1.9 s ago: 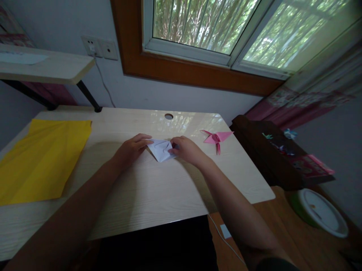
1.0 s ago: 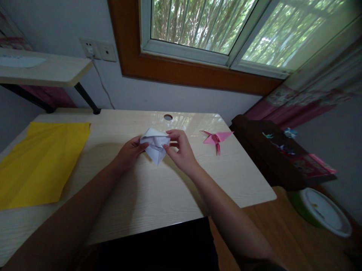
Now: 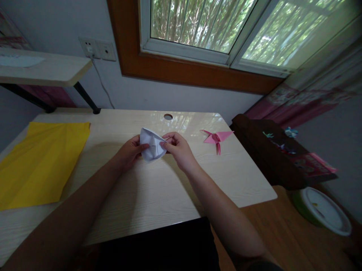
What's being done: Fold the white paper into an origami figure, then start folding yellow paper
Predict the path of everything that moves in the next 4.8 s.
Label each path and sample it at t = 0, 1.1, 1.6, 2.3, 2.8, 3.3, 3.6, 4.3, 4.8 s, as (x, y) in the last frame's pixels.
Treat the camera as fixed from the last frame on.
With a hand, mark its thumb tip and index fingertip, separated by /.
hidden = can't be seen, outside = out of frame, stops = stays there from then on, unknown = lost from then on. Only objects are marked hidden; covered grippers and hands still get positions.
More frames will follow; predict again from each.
folded white origami paper: (152, 145) (155, 151) (154, 152) (157, 155) (155, 148) (157, 155) stops
left hand: (150, 145)/(150, 140) (154, 152)/(155, 142) (153, 153)/(154, 145) (155, 153)/(155, 145) (150, 148)/(148, 135) (148, 151)/(158, 142) (146, 154)/(152, 152) (149, 156)/(148, 157) (153, 157)/(152, 156)
right hand: (161, 143)/(164, 139) (160, 149)/(162, 142) (159, 150)/(161, 142) (160, 149)/(160, 145) (159, 149)/(163, 150) (162, 146)/(162, 148) (162, 150)/(162, 152) (165, 154)/(165, 155) (164, 154)/(164, 155)

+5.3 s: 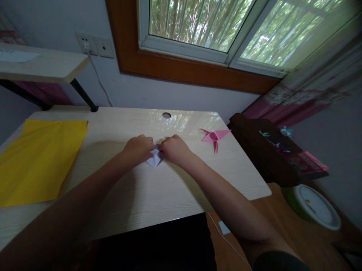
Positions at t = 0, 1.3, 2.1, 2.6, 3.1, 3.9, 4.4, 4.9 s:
left hand: (151, 154)/(150, 155) (145, 150)/(146, 152) (146, 149)/(145, 152) (146, 149)/(145, 151) (148, 150)/(147, 151) (145, 153)/(150, 151) (145, 156)/(148, 153) (148, 154)/(149, 153)
right hand: (162, 151)/(163, 152) (155, 154)/(157, 152) (157, 153)/(161, 152) (156, 151)/(159, 153) (161, 147)/(160, 144) (169, 150)/(165, 149) (164, 156)/(160, 152) (160, 155)/(161, 152)

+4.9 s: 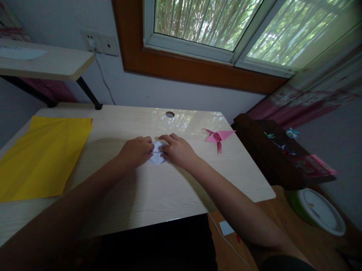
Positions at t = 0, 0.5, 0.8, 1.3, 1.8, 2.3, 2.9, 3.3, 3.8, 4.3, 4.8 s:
folded white origami paper: (157, 152) (157, 153) (157, 155) (157, 154) (157, 151) (157, 148) (157, 146) (158, 148) (159, 147) (156, 145) (154, 143)
left hand: (151, 153)/(152, 152) (153, 155)/(156, 155) (151, 157)/(155, 156) (151, 159)/(152, 157) (145, 155)/(150, 149) (143, 143)/(146, 144) (138, 145)/(141, 145) (142, 150)/(142, 148) (150, 154)/(154, 154) (150, 153)/(152, 153) (150, 149)/(144, 127)
right hand: (163, 155)/(164, 152) (163, 156)/(163, 156) (165, 157)/(163, 157) (165, 160)/(162, 158) (168, 158)/(164, 153) (173, 153)/(167, 149) (176, 150)/(173, 150) (176, 151)/(171, 150) (171, 154)/(169, 151) (163, 155)/(163, 154) (165, 148)/(167, 146)

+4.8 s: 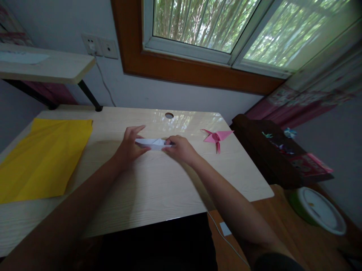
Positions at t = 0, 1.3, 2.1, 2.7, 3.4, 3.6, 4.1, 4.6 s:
folded white origami paper: (154, 144) (146, 133) (147, 135) (148, 135) (148, 135) (149, 135) (147, 135) (145, 134)
left hand: (150, 149)/(144, 128) (143, 137)/(141, 136) (138, 133)/(136, 136) (138, 134)/(137, 134) (143, 138)/(140, 139) (142, 137)/(140, 139) (127, 129)/(127, 130) (121, 130)/(116, 131)
right hand: (165, 149)/(166, 147) (152, 138)/(154, 136) (154, 137)/(155, 135) (154, 137)/(155, 136) (171, 129)/(170, 133) (173, 129)/(172, 133) (169, 130)/(169, 135) (170, 131)/(169, 135)

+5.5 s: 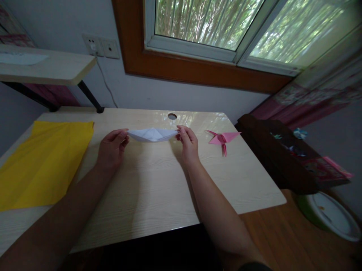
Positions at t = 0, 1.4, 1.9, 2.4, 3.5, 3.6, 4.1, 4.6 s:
folded white origami paper: (153, 135) (153, 151) (151, 150) (154, 148) (151, 147) (152, 146) (152, 146) (154, 144)
left hand: (127, 132)/(124, 131) (145, 150)/(151, 145) (138, 143)/(146, 138) (148, 157)/(153, 152) (151, 154)/(152, 154) (151, 154)/(153, 154) (150, 151)/(150, 153) (140, 147)/(140, 147)
right hand: (182, 130)/(178, 128) (160, 152)/(156, 151) (160, 154)/(158, 149) (162, 147)/(159, 147) (154, 154)/(155, 154) (154, 153)/(156, 154) (153, 153)/(158, 154) (163, 151)/(163, 151)

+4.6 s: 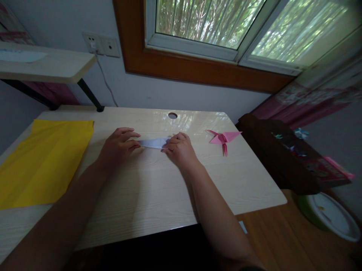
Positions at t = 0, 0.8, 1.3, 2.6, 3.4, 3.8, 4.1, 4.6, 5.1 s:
folded white origami paper: (154, 143) (151, 140) (146, 138) stops
left hand: (140, 146)/(140, 146) (137, 138)/(128, 125) (147, 141)/(145, 140) (141, 135)/(143, 137) (131, 132)/(130, 134) (149, 142)/(146, 141) (148, 142)/(146, 140) (148, 142)/(146, 143) (151, 145)/(150, 145)
right hand: (163, 151)/(163, 150) (165, 141)/(172, 138) (157, 143)/(165, 132) (161, 138)/(162, 142) (162, 138)/(163, 141) (157, 140)/(157, 142) (154, 141)/(154, 144) stops

